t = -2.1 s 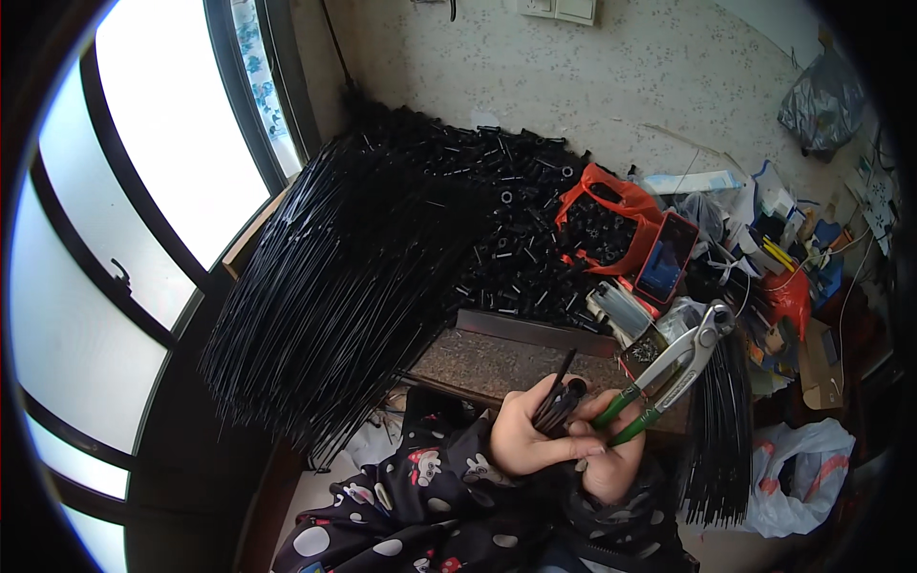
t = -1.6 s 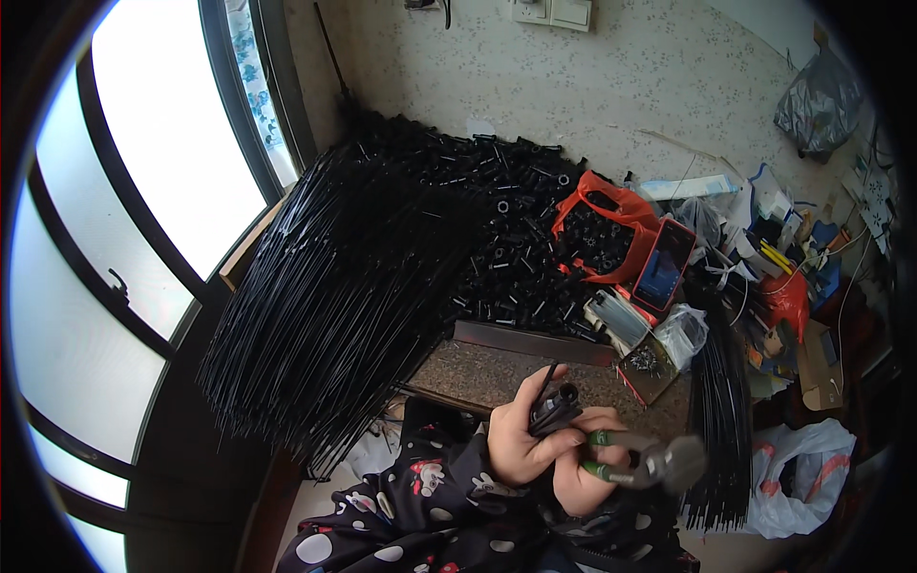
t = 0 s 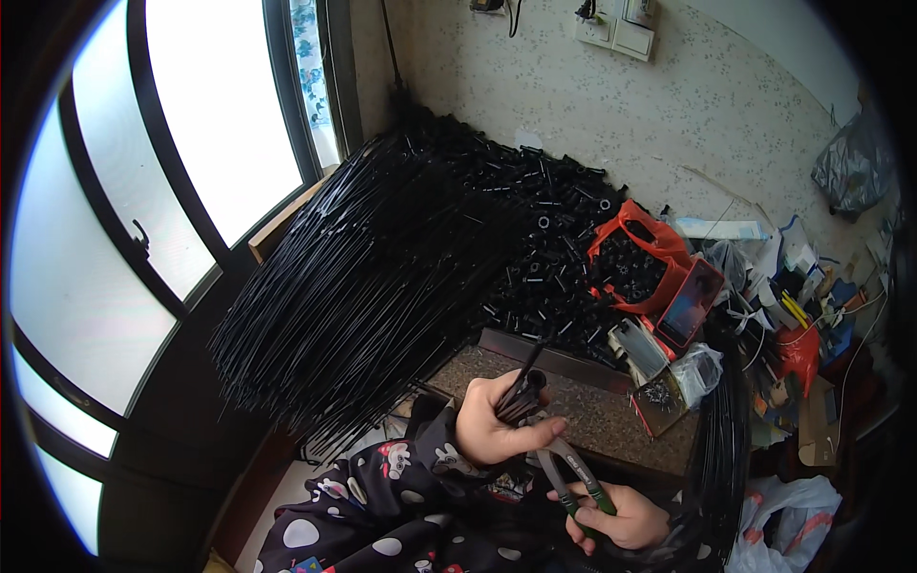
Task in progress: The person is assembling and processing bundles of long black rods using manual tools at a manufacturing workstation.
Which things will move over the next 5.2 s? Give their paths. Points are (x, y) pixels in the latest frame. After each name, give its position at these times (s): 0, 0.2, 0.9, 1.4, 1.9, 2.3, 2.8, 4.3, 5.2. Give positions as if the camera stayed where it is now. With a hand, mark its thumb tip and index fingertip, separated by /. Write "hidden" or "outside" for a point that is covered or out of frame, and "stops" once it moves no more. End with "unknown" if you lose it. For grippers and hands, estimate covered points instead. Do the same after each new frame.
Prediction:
green-handled pliers: (569, 473) (570, 470) (598, 415) (616, 426) (618, 416) stops
black rod assembly with plastic hub: (520, 398) (528, 398) (495, 383) (467, 413) (620, 473) (603, 426) (647, 404) (576, 456) (607, 422)
small black plastic ring cap: hidden hidden hidden hidden hidden hidden hidden (582, 447) (614, 417)
left hand: (562, 437)/(552, 401) (565, 431)/(553, 397) (556, 429)/(552, 399) (308, 299)/(333, 325) (514, 456)/(528, 476) (601, 445)/(598, 427) (633, 311)/(639, 304) (564, 441)/(579, 441) (589, 429)/(592, 421)
right hand: (575, 518)/(553, 497) (569, 507)/(566, 478) (593, 461)/(604, 439) (615, 456)/(637, 428) (753, 477)/(734, 451) (611, 435)/(611, 425) (664, 389)/(656, 385) (584, 456)/(586, 436) (610, 430)/(616, 408)

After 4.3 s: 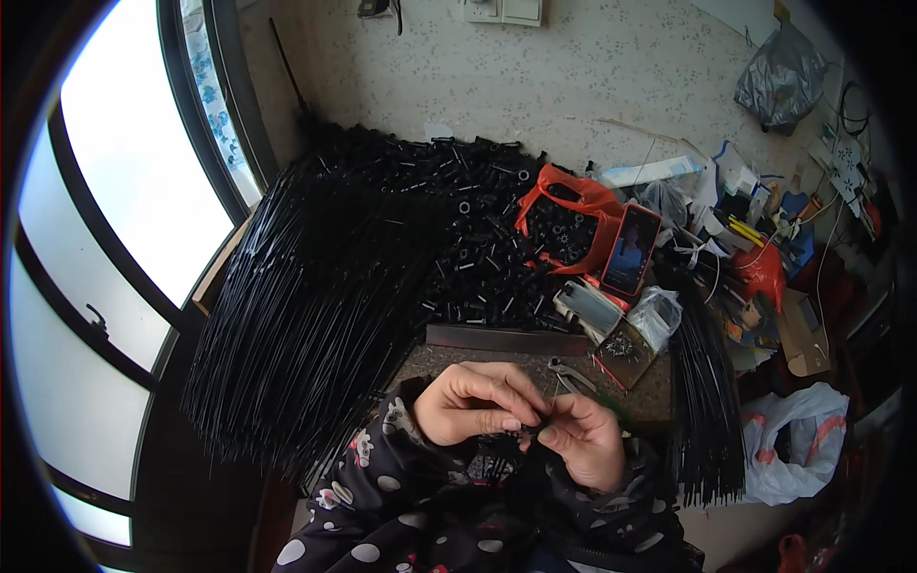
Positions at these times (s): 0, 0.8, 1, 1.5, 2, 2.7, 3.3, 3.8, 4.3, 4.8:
green-handled pliers: (576, 381) (576, 381) (576, 381) (576, 381) (576, 381) (576, 381) (561, 395) (520, 445) (549, 428) (540, 447)
black rod assembly with plastic hub: (533, 434) (559, 392) (561, 395) (542, 406) (527, 436) (529, 412) (478, 391) (455, 411) (464, 381) (474, 396)
small black plastic ring cap: (536, 424) (565, 386) (568, 388) (545, 397) (527, 429) (529, 405) (477, 379) (455, 405) (462, 377) (472, 389)
left hand: (514, 422)/(528, 419) (543, 404)/(542, 395) (541, 400)/(540, 390) (541, 411)/(533, 388) (535, 455)/(546, 431) (531, 412)/(533, 403) (483, 371)/(512, 371) (440, 375)/(488, 370) (491, 374)/(504, 363) (519, 436)/(502, 370)
right hand: (543, 431)/(540, 411) (565, 400)/(566, 376) (567, 400)/(569, 376) (550, 406)/(551, 388) (531, 436)/(535, 394) (537, 429)/(548, 402) (564, 460)/(570, 449) (560, 481)/(559, 462) (558, 467)/(556, 444) (556, 487)/(542, 466)

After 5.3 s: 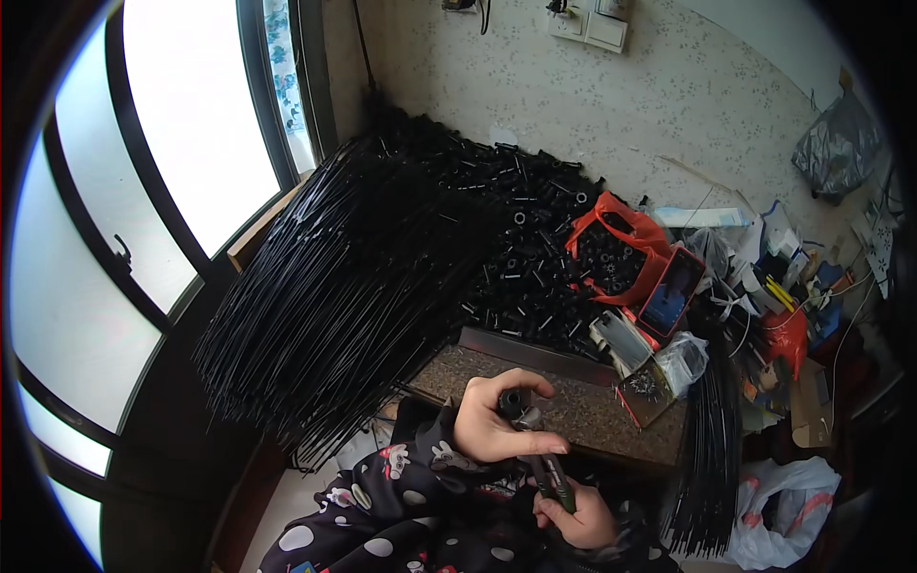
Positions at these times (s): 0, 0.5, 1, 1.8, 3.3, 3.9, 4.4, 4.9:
green-handled pliers: (547, 461) (551, 460) (624, 353) (665, 394) (552, 467) (590, 431) (586, 409) (589, 407)
black rod assembly with plastic hub: (513, 407) (530, 411) (533, 403) (556, 431) (505, 412) (524, 402) (474, 397) (643, 317)
small black plastic ring cap: (512, 400) (527, 408) (531, 400) (555, 428) (502, 408) hidden hidden hidden
left hand: (561, 448)/(552, 394) (577, 421)/(567, 393) (574, 425)/(569, 376) (597, 453)/(590, 391) (549, 422)/(541, 401) (549, 407)/(546, 354) (493, 392)/(507, 326) (485, 325)/(501, 266)
right hand: (552, 495)/(554, 471) (529, 508)/(526, 498) (641, 388)/(648, 374) (582, 437)/(596, 423) (553, 501)/(550, 476) (581, 459)/(582, 447) (591, 431)/(608, 411) (677, 429)/(703, 397)

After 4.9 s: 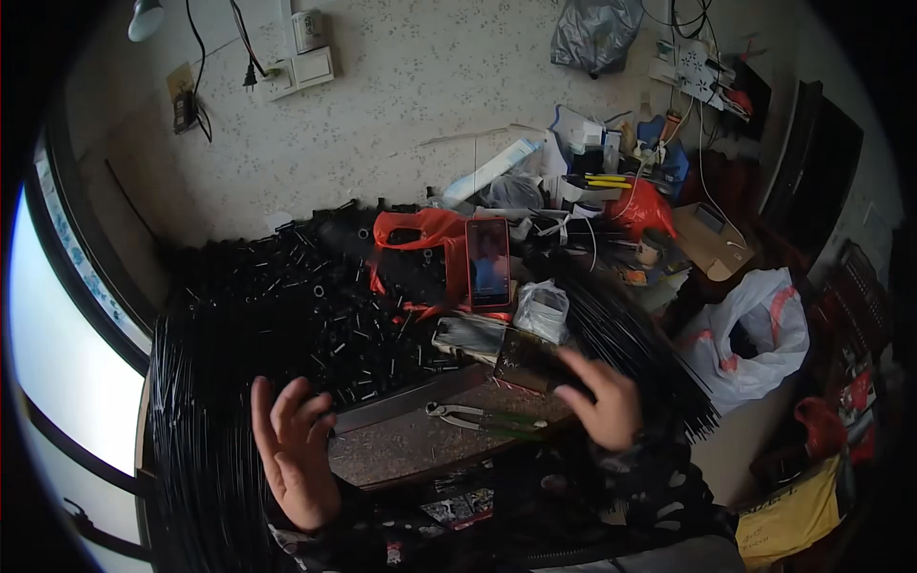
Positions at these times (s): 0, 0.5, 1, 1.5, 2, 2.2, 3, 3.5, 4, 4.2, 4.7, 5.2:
black rod assembly with plastic hub: (458, 322) (619, 350) hidden hidden hidden hidden hidden hidden hidden hidden hidden hidden
handful of thin black rods: hidden hidden hidden hidden hidden (259, 417) (214, 288) (337, 311) (363, 350) (394, 370) (415, 334) (439, 331)
few thin black rods: hidden hidden hidden hidden hidden hidden hidden hidden hidden hidden (282, 386) (218, 383)
left hand: (280, 455)/(280, 385) (492, 512)/(497, 473) outside/(497, 553) (278, 411)/(267, 406) (262, 425)/(257, 424) (267, 430)/(259, 431) (217, 288)/(235, 310) (360, 323)/(366, 334) (382, 351)/(388, 340) (395, 393)/(403, 385) (290, 371)/(306, 373) (216, 361)/(237, 361)
right hand: (566, 393)/(570, 351) (605, 365)/(606, 342) (487, 523)/(470, 522) (475, 439)/(463, 432) (497, 433)/(486, 428) (496, 433)/(485, 428) (495, 432)/(484, 427) (502, 439)/(486, 430) (425, 450)/(414, 441) (433, 431)/(427, 433) (441, 394)/(433, 404) (455, 381)/(452, 394)

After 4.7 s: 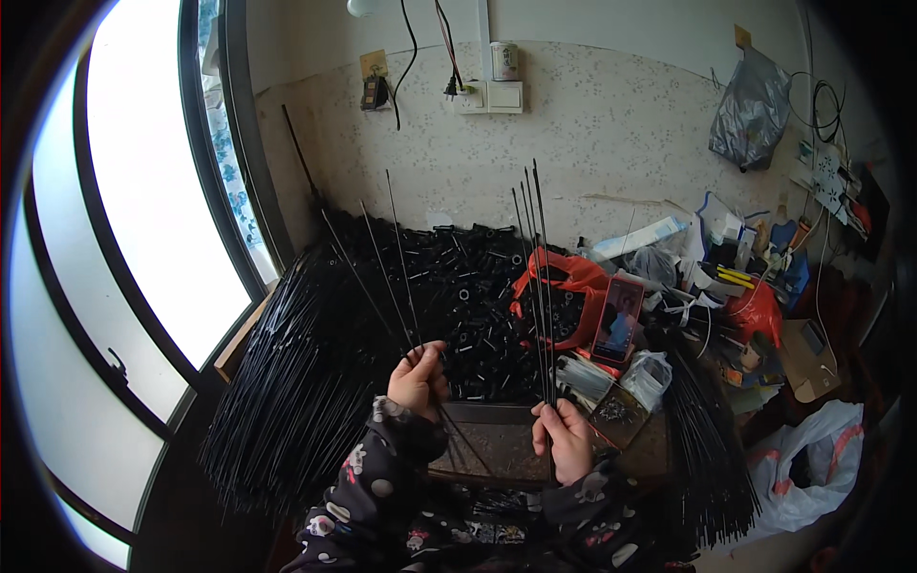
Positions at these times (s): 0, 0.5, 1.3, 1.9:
handful of thin black rods: (546, 351) (563, 357) (543, 445) (516, 445)
few thin black rods: (417, 351) (371, 324) hidden hidden
left hand: (430, 342)/(442, 349) (377, 307)/(396, 315) (543, 473)/(552, 459) (516, 475)/(518, 439)
right hand: (548, 407)/(536, 413) (560, 402)/(552, 412) (567, 416)/(528, 428) (602, 418)/(539, 434)

